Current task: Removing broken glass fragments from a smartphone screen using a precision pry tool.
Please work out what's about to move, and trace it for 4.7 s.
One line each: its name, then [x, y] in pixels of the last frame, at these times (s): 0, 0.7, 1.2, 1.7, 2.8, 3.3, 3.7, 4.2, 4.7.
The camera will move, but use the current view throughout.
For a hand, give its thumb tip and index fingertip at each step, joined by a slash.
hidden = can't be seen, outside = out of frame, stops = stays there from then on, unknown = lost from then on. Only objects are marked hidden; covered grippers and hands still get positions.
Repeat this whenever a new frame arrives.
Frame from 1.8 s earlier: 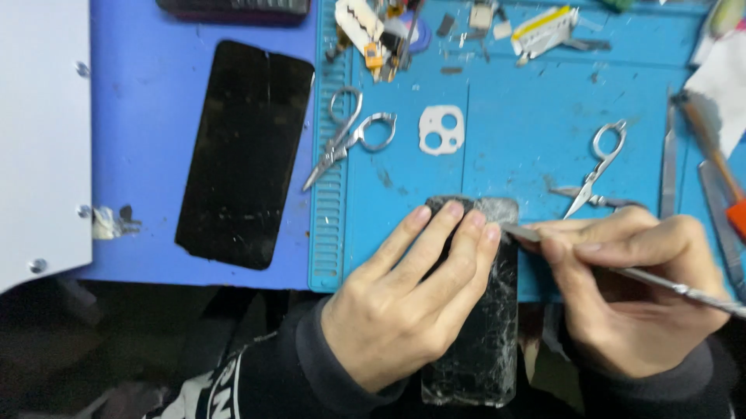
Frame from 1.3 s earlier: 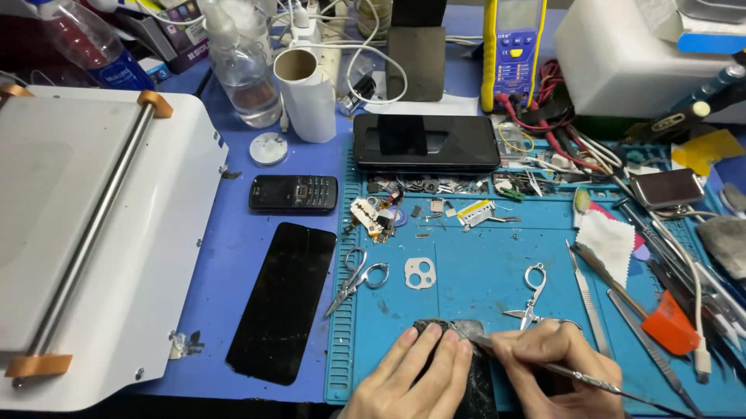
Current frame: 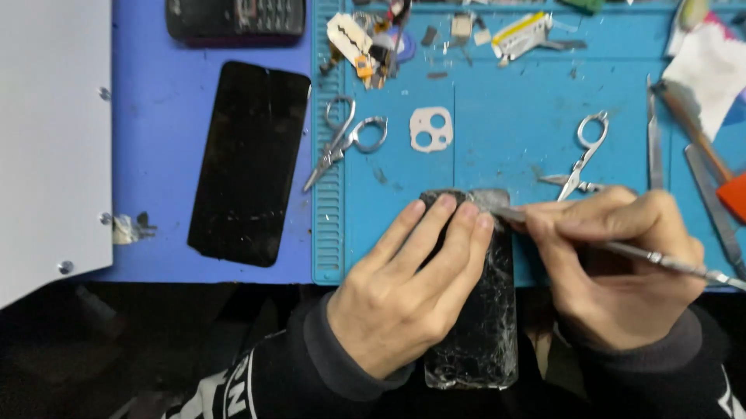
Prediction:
metal scalpel-style pry tool: [615, 248] [594, 247] [592, 249] [596, 251] [581, 255] [577, 264] [578, 263] [587, 257] [603, 246]
left hand: [459, 264]/[483, 217] [455, 267]/[476, 222] [453, 267]/[471, 220] [457, 267]/[471, 223] [453, 270]/[470, 223] [458, 267]/[470, 224] [458, 265]/[464, 226] [457, 270]/[472, 225] [456, 275]/[472, 225]
right hand: [539, 216]/[587, 225] [525, 214]/[571, 228] [524, 220]/[569, 230] [531, 220]/[575, 232] [512, 220]/[555, 233] [510, 227]/[551, 243] [512, 224]/[547, 232] [524, 219]/[565, 237] [537, 211]/[583, 228]

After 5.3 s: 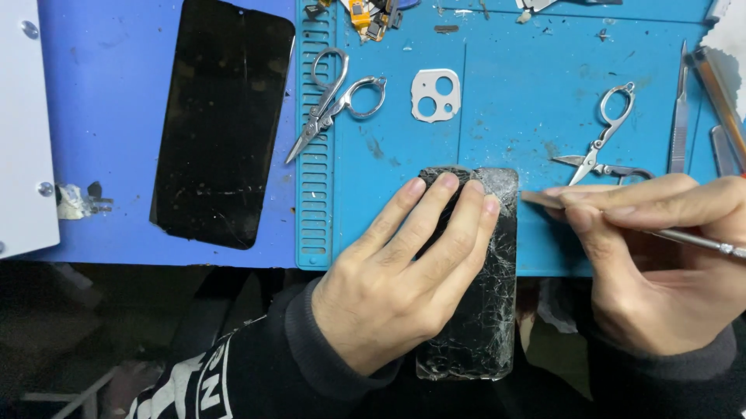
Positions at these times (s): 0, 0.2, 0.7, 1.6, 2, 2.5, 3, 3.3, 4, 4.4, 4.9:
metal scalpel-style pry tool: [657, 232] [642, 225] [651, 215] [634, 255] [632, 260] [628, 257] [631, 251] [637, 246] [632, 244] [631, 249] [629, 256]
right hand: [581, 195]/[615, 216] [565, 190]/[617, 200] [576, 183]/[591, 201] [561, 202]/[613, 213] [557, 206]/[607, 212] [558, 209]/[617, 221] [554, 205]/[610, 214] [566, 206]/[598, 222] [563, 206]/[605, 220] [557, 205]/[609, 219] [560, 203]/[615, 210]

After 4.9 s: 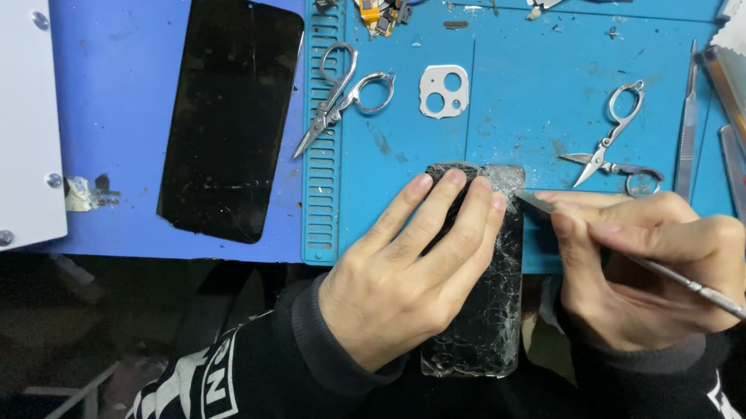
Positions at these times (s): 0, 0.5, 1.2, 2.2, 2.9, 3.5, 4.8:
metal scalpel-style pry tool: [639, 260] [629, 287] [616, 292] [605, 295] [635, 297] [630, 279] [643, 199]
right hand: [569, 205]/[626, 213] [556, 220]/[604, 243] [550, 223]/[584, 239] [542, 235]/[586, 249] [570, 232]/[629, 250] [563, 214]/[615, 242] [590, 178]/[613, 181]

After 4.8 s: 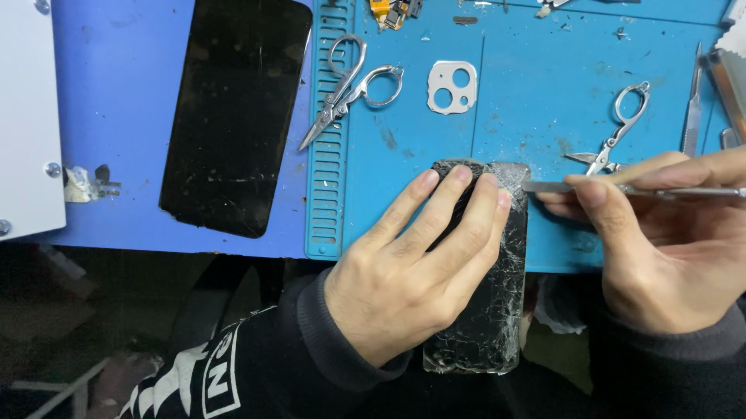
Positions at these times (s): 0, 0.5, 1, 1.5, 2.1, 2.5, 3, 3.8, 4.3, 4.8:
metal scalpel-style pry tool: [653, 191] [653, 203] [653, 197] [657, 194] [661, 196] [661, 193] [654, 212] [615, 289] [615, 287] [599, 290]
right hand: [599, 171]/[622, 173] [594, 174]/[597, 185] [594, 174]/[594, 186] [594, 172]/[599, 184] [591, 174]/[599, 182] [590, 168]/[593, 180] [583, 177]/[592, 195] [542, 215]/[559, 210] [550, 227]/[574, 235] [536, 236]/[563, 224]

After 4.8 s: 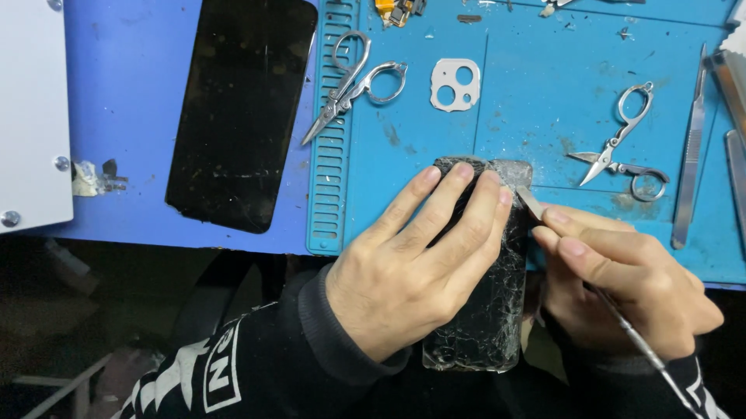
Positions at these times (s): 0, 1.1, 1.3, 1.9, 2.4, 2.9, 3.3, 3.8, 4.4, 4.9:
metal scalpel-style pry tool: [601, 296] [616, 282] [622, 286] [633, 267] [627, 269] [632, 267] [632, 268] [635, 264] [627, 273] [625, 270]
right hand: [540, 240]/[568, 230] [551, 236]/[571, 231] [556, 235]/[585, 228] [566, 228]/[611, 226] [557, 222]/[597, 234] [566, 218]/[614, 232] [564, 229]/[611, 236] [565, 218]/[612, 235] [556, 226]/[593, 237] [558, 226]/[595, 238]

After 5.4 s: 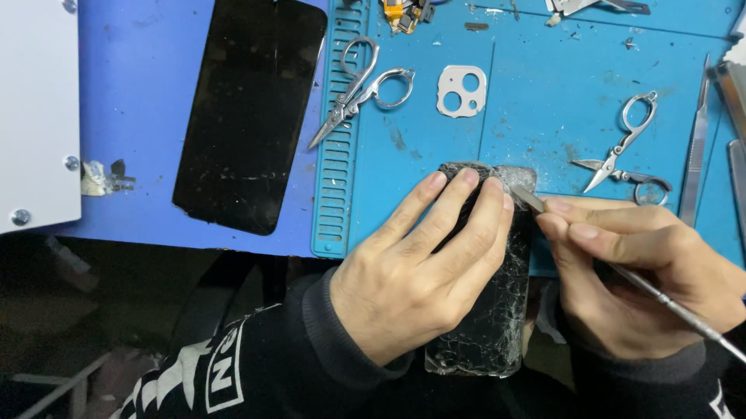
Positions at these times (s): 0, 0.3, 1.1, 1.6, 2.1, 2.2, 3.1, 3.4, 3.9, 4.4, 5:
metal scalpel-style pry tool: [622, 272] [618, 278] [626, 268] [631, 269] [643, 261] [629, 260] [630, 247] [631, 252] [628, 251] [615, 247] [623, 250]
left hand: [482, 249]/[495, 207] [482, 247]/[495, 208] [482, 256]/[512, 202] [481, 256]/[511, 202] [480, 251]/[505, 200] [481, 251]/[506, 201] [481, 250]/[500, 208] [480, 254]/[500, 208] [481, 255]/[504, 208] [484, 254]/[502, 213] [480, 254]/[500, 212]
right hand: [551, 219]/[592, 216] [544, 229]/[579, 233] [546, 212]/[589, 222] [552, 217]/[593, 222] [566, 207]/[610, 232] [557, 209]/[598, 231] [556, 206]/[596, 210] [561, 209]/[603, 229] [549, 206]/[592, 225] [541, 198]/[580, 207] [548, 200]/[584, 221]

